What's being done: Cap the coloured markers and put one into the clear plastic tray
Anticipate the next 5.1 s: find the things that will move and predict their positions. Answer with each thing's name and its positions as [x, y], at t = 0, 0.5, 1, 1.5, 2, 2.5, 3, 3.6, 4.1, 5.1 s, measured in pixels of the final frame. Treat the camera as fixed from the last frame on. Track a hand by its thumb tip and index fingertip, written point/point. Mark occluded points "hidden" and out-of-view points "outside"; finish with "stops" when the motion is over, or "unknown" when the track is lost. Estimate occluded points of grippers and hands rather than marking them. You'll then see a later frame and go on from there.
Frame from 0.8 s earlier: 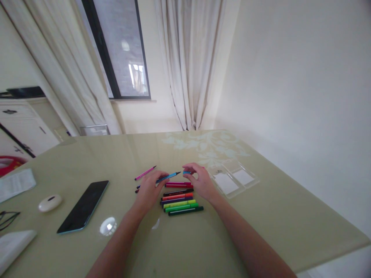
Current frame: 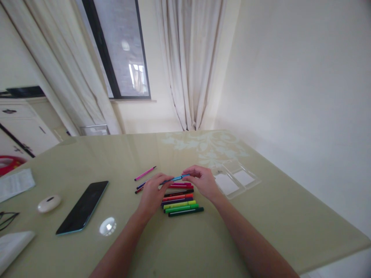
light blue marker: [173, 180] [179, 183] [178, 192] stops
light blue cap: [185, 176] [188, 180] [190, 189] stops
brown marker: [144, 188] [144, 188] [148, 183] [155, 181] [169, 181] [175, 182] [173, 189] [173, 189] [173, 189] hidden
brown cap: hidden hidden hidden [194, 172] [182, 177] [184, 180] [185, 187] [185, 187] hidden hidden
dark blue marker: [147, 182] [147, 182] [147, 182] [147, 182] [147, 182] [147, 182] [147, 182] [156, 176] [166, 176] [173, 180]
dark blue cap: hidden hidden [201, 169] [201, 169] [201, 169] [201, 169] [201, 169] [201, 168] [198, 173] [183, 176]
left hand: [172, 179]/[175, 179] [176, 185]/[178, 184] [155, 176]/[156, 176] [157, 179]/[156, 180] [171, 180]/[172, 182] [173, 181]/[175, 184] [170, 179]/[173, 183] [154, 176]/[156, 176] [164, 177]/[165, 178] [171, 178]/[174, 180]
right hand: [182, 177]/[183, 174] [196, 163]/[194, 163] [202, 173]/[202, 175] [195, 173]/[194, 174] [183, 177]/[182, 177] [183, 179]/[180, 180] [200, 162]/[197, 163] [200, 171]/[200, 169] [200, 174]/[197, 173] [184, 176]/[183, 176]

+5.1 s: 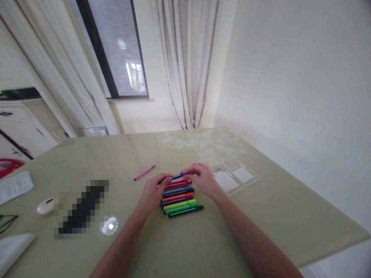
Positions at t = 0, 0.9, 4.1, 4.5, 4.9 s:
dark blue marker: [173, 178] [173, 188] [173, 188] hidden hidden
dark blue cap: [183, 175] [186, 186] [186, 186] hidden hidden
pink marker: [145, 172] [145, 172] [176, 175] hidden hidden
pink cap: [201, 164] [201, 164] [188, 171] hidden hidden
left hand: [170, 177]/[174, 179] [145, 174]/[147, 170] unknown
right hand: [184, 175]/[183, 175] [203, 167]/[201, 164] [185, 170]/[183, 170] [185, 175]/[182, 175] [187, 177]/[182, 180]

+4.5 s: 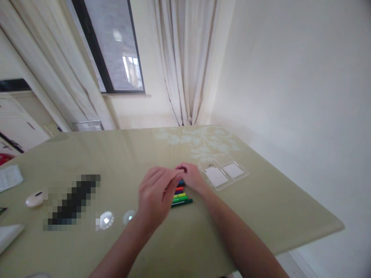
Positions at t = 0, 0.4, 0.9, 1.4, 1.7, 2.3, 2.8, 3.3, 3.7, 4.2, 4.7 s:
bunch of coloured markers: [176, 192] [174, 191] [171, 184] [164, 183] [159, 178] [149, 172] [161, 175] [144, 174] [141, 178] [139, 178] [135, 178]
yellow marker: [174, 198] [174, 198] [171, 186] [166, 187] [162, 181] [146, 173] [162, 176] [146, 175] [153, 181] [152, 185] [150, 183]
clear plastic tray: [223, 171] [223, 171] [223, 171] [223, 171] [223, 171] [223, 171] [223, 171] [223, 171] [221, 173] [190, 175] [191, 176]
left hand: [176, 180]/[179, 172] [185, 200]/[175, 176] [173, 189]/[171, 180] [162, 193]/[165, 183] [157, 187]/[158, 177] [159, 167]/[153, 163] [170, 179]/[168, 175] [145, 177]/[144, 173] [159, 178]/[145, 165] [150, 168]/[146, 163] [157, 182]/[157, 181]
right hand: [178, 170]/[174, 171] [180, 172]/[175, 175] [177, 170]/[173, 176] [168, 171]/[165, 176] [177, 164]/[174, 167] [166, 174]/[168, 156] [160, 184]/[162, 159] [205, 153]/[210, 148] [216, 164]/[215, 163] [190, 167]/[190, 166] [191, 169]/[191, 168]

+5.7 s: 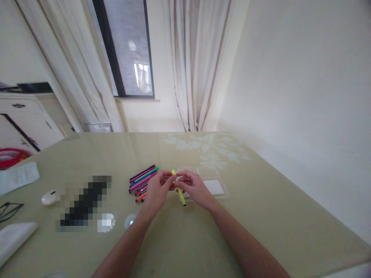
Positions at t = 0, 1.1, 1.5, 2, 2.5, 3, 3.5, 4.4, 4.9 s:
yellow marker: [179, 188] [184, 182] [184, 184] stops
left hand: [177, 175]/[174, 176] [185, 198]/[187, 185] [183, 196]/[188, 185] [184, 199]/[190, 190] [187, 204]/[188, 196] [166, 185]/[165, 184] [165, 186]/[166, 187] [187, 205]/[178, 185] [187, 205]/[183, 182]
right hand: [175, 183]/[174, 178] [185, 178]/[182, 170] [184, 179]/[182, 173] [183, 181]/[181, 175] [183, 183]/[181, 183] [183, 180]/[181, 181] [183, 178]/[181, 177] [180, 183]/[178, 185] [185, 178]/[180, 172]

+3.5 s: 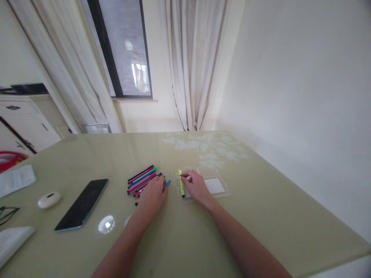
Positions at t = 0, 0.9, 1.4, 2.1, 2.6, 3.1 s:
light blue marker: [161, 190] hidden hidden hidden hidden [178, 191]
left hand: [164, 186]/[165, 187] [186, 204]/[178, 184] [186, 204]/[182, 182] [187, 204]/[185, 189] [188, 207]/[186, 189] [187, 206]/[186, 180]
right hand: [182, 177]/[180, 176] [179, 182]/[177, 184] [184, 178]/[179, 171] [187, 177]/[180, 172] [187, 175]/[181, 172] [187, 168]/[185, 167]

